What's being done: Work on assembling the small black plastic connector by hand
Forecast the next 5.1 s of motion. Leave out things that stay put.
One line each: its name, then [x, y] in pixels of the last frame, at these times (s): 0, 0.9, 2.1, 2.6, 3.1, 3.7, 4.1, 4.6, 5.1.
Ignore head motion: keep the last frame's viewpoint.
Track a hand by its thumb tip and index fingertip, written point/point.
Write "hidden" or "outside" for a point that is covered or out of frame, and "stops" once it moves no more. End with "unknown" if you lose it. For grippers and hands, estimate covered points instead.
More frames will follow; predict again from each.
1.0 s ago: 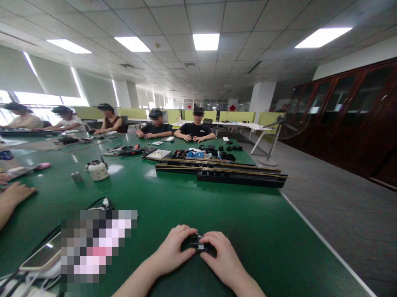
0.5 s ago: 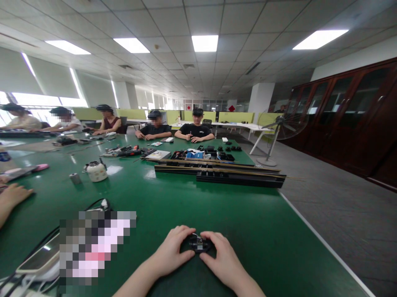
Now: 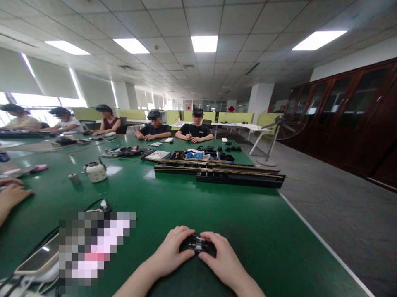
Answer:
small gray insert piece: [198, 247] [200, 248] [214, 227] [220, 222] [225, 219] [227, 219] [226, 219] [213, 226] [204, 237]
right hand: [204, 255]/[200, 238] [203, 257]/[199, 249] [214, 229]/[214, 224] [222, 224]/[220, 219] [226, 222]/[225, 218] [229, 221]/[228, 218] [229, 221]/[227, 218] [213, 229]/[212, 224] [206, 240]/[204, 233]

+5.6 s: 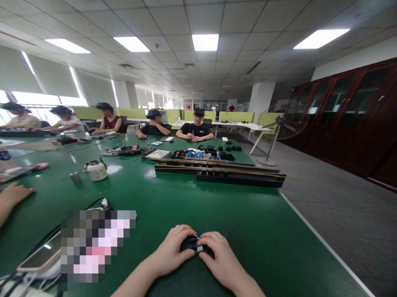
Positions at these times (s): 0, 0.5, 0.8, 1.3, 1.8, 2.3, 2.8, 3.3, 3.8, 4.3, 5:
left hand: [194, 253]/[197, 238] [194, 249]/[197, 235] [193, 249]/[198, 236] [193, 249]/[198, 237] [194, 250]/[197, 236] [194, 250]/[198, 237] [193, 249]/[197, 235] [191, 246]/[197, 232] [192, 242]/[197, 231] [192, 242]/[197, 231] [194, 251]/[196, 234]
right hand: [202, 255]/[195, 248] [203, 257]/[196, 241] [202, 255]/[197, 245] [203, 253]/[199, 246] [204, 253]/[201, 248] [203, 254]/[200, 248] [204, 254]/[200, 244] [206, 253]/[201, 240] [205, 249]/[202, 239] [205, 246]/[202, 238] [203, 252]/[200, 240]

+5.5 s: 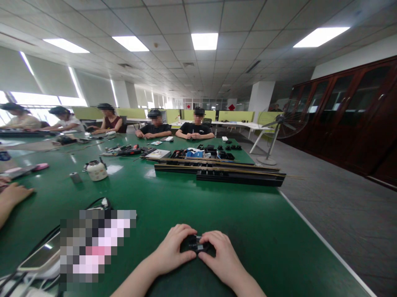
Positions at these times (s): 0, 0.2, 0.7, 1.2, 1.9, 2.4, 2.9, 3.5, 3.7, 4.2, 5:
small gray insert piece: [200, 247] [201, 246] [207, 235] [214, 226] [223, 219] [223, 218] [224, 218] [220, 220] [219, 221] [203, 237] [199, 245]
right hand: [203, 253]/[199, 247] [202, 252]/[200, 247] [207, 239]/[208, 235] [213, 229]/[214, 222] [225, 220]/[224, 217] [225, 219]/[225, 216] [225, 219]/[226, 217] [223, 221]/[221, 220] [222, 221]/[219, 220] [203, 241]/[202, 232] [200, 251]/[196, 242]

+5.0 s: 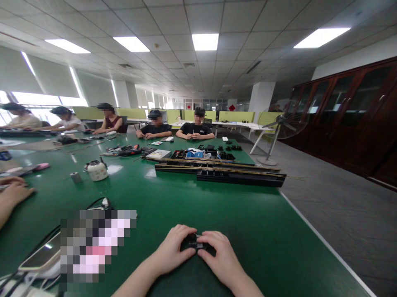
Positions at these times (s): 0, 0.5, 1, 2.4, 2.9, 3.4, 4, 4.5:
small gray insert piece: [200, 245] [199, 241] [199, 237] [200, 247] [208, 234] [215, 224] [223, 219] [224, 218]
left hand: [193, 251]/[197, 234] [193, 247]/[197, 231] [190, 240]/[196, 230] [195, 253]/[198, 237] stops
right hand: [200, 251]/[196, 242] [204, 247]/[200, 233] [206, 243]/[203, 232] [201, 253]/[199, 246] [207, 238]/[208, 234] [215, 227]/[216, 219] [224, 221]/[224, 216] [226, 220]/[225, 216]

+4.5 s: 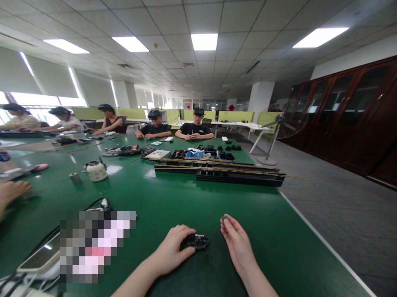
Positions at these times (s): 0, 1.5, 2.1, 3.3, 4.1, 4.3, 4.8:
small gray insert piece: [223, 218] [200, 243] [199, 239] [199, 237] [198, 242] [198, 243] [200, 245]
left hand: [193, 250]/[197, 234] [194, 252]/[197, 234] [191, 244]/[196, 229] [189, 239]/[196, 230] [193, 249]/[196, 232] [194, 250]/[197, 236] [193, 254]/[197, 238]
right hand: [225, 220]/[225, 216] [202, 249]/[197, 240] [205, 249]/[201, 232] [204, 244]/[202, 233] [203, 250]/[200, 237] [202, 252]/[198, 240] [202, 252]/[198, 247]

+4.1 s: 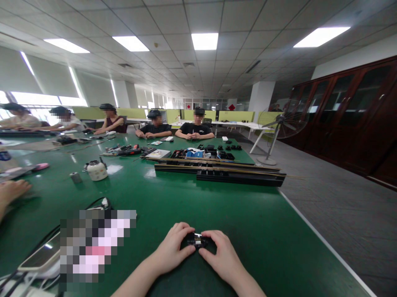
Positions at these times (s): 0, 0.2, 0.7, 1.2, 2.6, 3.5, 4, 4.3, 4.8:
small gray insert piece: [198, 242] [198, 243] [200, 245] [206, 234] [221, 219] [219, 220] [214, 225] [208, 233] [201, 242]
right hand: [203, 249]/[200, 237] [202, 251]/[199, 240] [202, 251]/[199, 246] [207, 238]/[206, 234] [224, 220]/[222, 217] [220, 222]/[219, 218] [213, 227]/[213, 223] [207, 235]/[207, 229] [202, 248]/[199, 240]

